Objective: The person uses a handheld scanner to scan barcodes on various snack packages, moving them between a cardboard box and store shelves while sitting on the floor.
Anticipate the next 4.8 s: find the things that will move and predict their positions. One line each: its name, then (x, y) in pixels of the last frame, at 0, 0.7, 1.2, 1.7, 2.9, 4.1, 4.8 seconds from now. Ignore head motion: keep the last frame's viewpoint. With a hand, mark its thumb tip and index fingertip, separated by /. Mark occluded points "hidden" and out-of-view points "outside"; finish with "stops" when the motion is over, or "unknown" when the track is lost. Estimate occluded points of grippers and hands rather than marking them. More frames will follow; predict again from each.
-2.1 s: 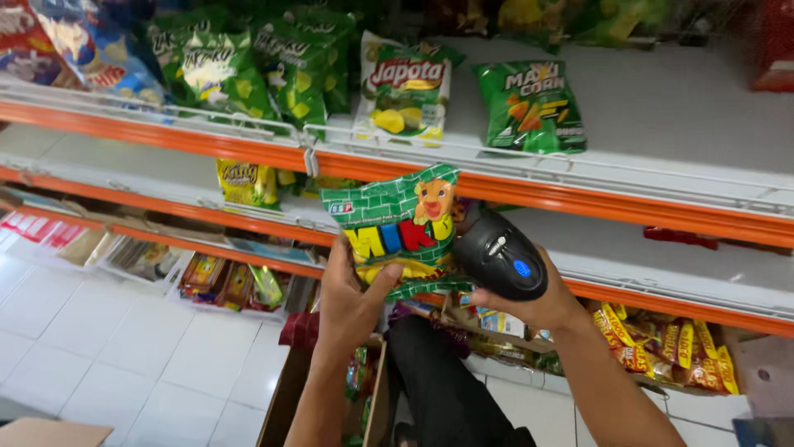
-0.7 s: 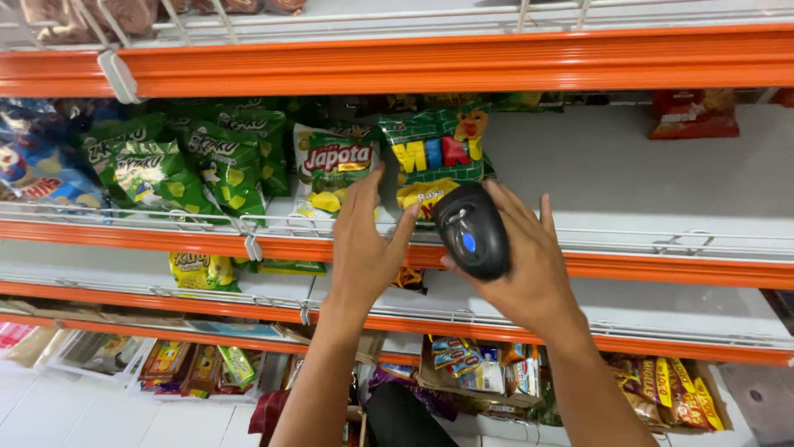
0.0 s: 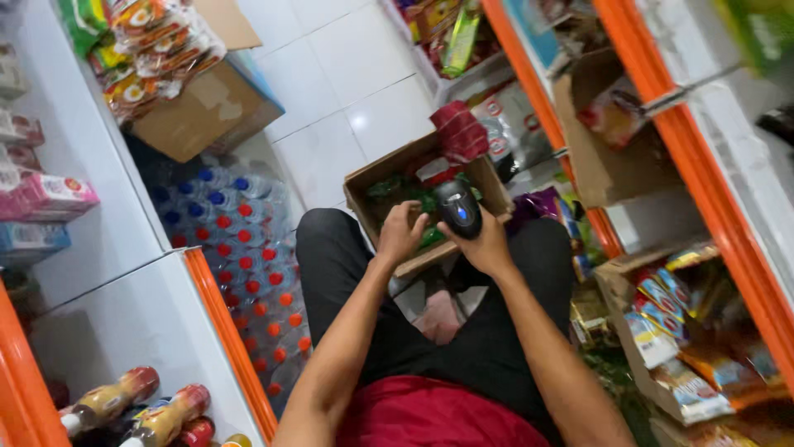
black handheld barcode scanner: (458, 209) (433, 209) (438, 209) (442, 198) (521, 240) (573, 245) (561, 247)
green Miku snack bag: (388, 191) (388, 191) (396, 188) (400, 183) (450, 230) (490, 228) (470, 238)
left hand: (423, 212)/(418, 202) (395, 204)/(389, 206) (399, 208)/(390, 192) (397, 195)/(391, 194) (399, 247)/(386, 195) (449, 301)/(439, 244) (439, 283)/(421, 222)
right hand: (439, 229)/(453, 208) (423, 221)/(434, 213) (428, 219)/(439, 215) (431, 210)/(440, 206) (473, 270)/(486, 232) (514, 263)/(537, 238) (504, 271)/(529, 240)

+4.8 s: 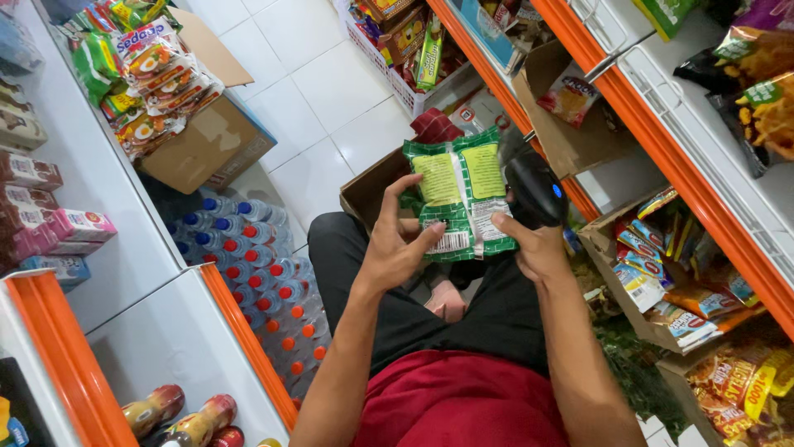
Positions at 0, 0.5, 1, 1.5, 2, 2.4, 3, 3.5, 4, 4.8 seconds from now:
black handheld barcode scanner: (536, 190) (529, 179) (467, 236) (462, 240) (490, 220) (566, 178) outside outside outside outside
green Miku snack bag: (460, 196) (440, 182) (422, 152) (424, 152) (422, 154) (521, 215) outside hidden hidden hidden
left hand: (440, 228)/(418, 180) (429, 196)/(438, 198) (417, 173)/(422, 176) (420, 176)/(424, 175) (417, 191)/(417, 183) (486, 251)/(488, 200) outside outside outside outside
right hand: (493, 220)/(510, 190) (495, 201)/(503, 184) (451, 262)/(459, 249) (449, 265)/(457, 244) (466, 241)/(471, 235) (558, 202)/(539, 191) outside outside outside outside

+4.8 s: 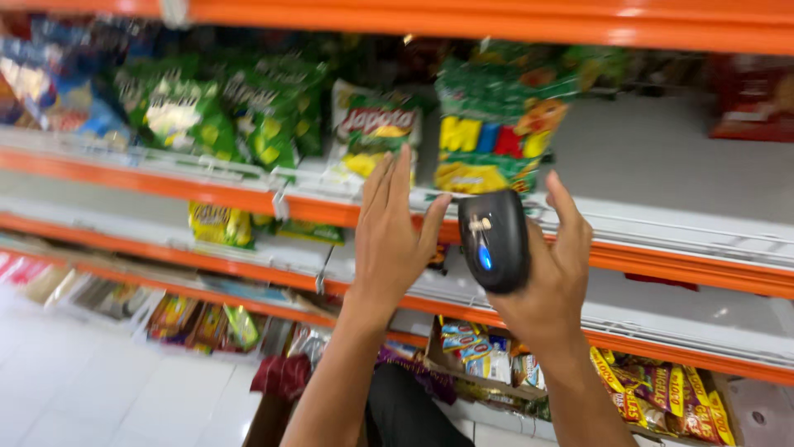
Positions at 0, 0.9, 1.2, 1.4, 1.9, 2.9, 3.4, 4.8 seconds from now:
black handheld barcode scanner: (493, 240) outside outside outside (341, 445) (349, 416) (351, 406) outside
left hand: (446, 199)/(400, 155) outside outside outside outside outside outside outside
right hand: (481, 261)/(505, 208) outside outside outside outside outside/(325, 423) outside/(340, 417) outside

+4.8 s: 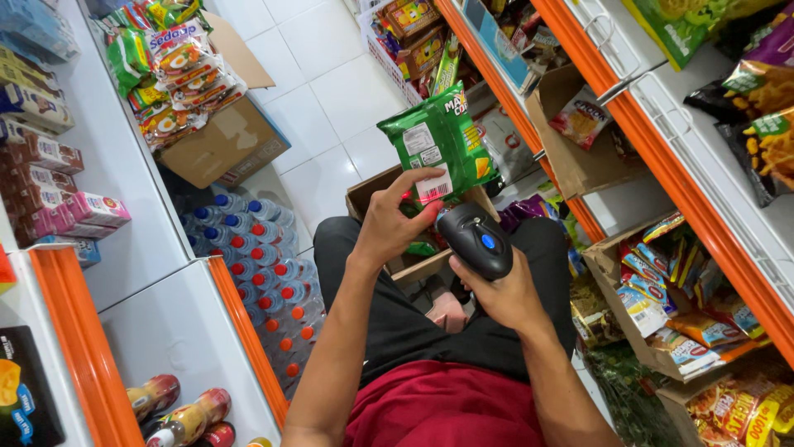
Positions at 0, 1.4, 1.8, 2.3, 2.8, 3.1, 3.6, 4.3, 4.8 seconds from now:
black handheld barcode scanner: (475, 241) (740, 264) outside outside outside outside (499, 197) (445, 231) (447, 226)
green Maxi Corn snack bag: (438, 147) (683, 182) outside hidden outside outside hidden hidden hidden
left hand: (441, 206)/(439, 172) (635, 202)/(642, 174) outside outside outside outside (479, 192)/(484, 186) (412, 260)/(408, 251) (413, 251)/(403, 245)
right hand: (453, 263)/(460, 252) (681, 270)/(720, 236) outside outside outside outside (481, 212)/(487, 197) (435, 237)/(436, 241) (437, 233)/(439, 237)

